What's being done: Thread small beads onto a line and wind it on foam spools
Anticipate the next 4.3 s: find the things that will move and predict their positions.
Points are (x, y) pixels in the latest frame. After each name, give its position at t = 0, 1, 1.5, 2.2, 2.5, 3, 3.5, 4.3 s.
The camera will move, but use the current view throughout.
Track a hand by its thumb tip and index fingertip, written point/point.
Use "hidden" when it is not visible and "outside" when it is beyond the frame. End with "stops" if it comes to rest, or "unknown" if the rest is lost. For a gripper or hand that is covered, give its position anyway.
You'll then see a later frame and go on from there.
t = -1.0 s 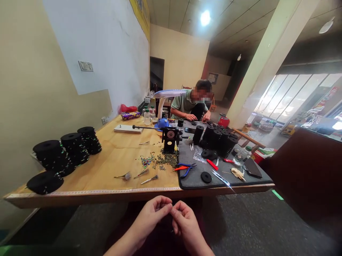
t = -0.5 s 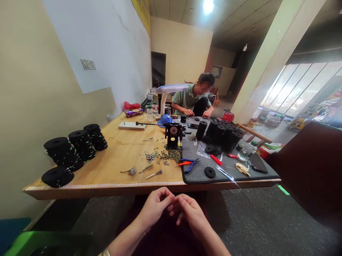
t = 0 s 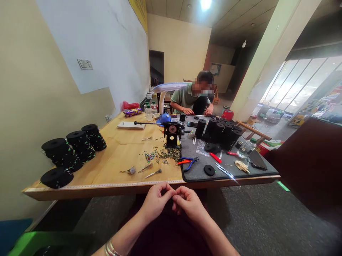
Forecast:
thin beaded fishing line: (175, 193) (176, 196) (178, 196) (189, 196) (189, 194) (187, 195) (183, 206) (172, 205)
slim bundle of metal threading pins: (154, 174) (154, 174) (154, 174) (154, 174) (154, 174) (154, 174) (159, 173) (170, 209)
left hand: (175, 191)/(172, 196) (157, 182)/(155, 188) (169, 202)/(170, 194) (184, 210)/(184, 201) (183, 209)/(183, 200) (170, 196)/(172, 192) (158, 175)/(162, 171) (174, 204)/(169, 207)
right hand: (172, 195)/(174, 198) (177, 192)/(180, 197) (180, 185)/(183, 191) (198, 175)/(200, 179) (199, 175)/(201, 179) (188, 183)/(189, 189) (183, 192)/(184, 198) (173, 199)/(176, 205)

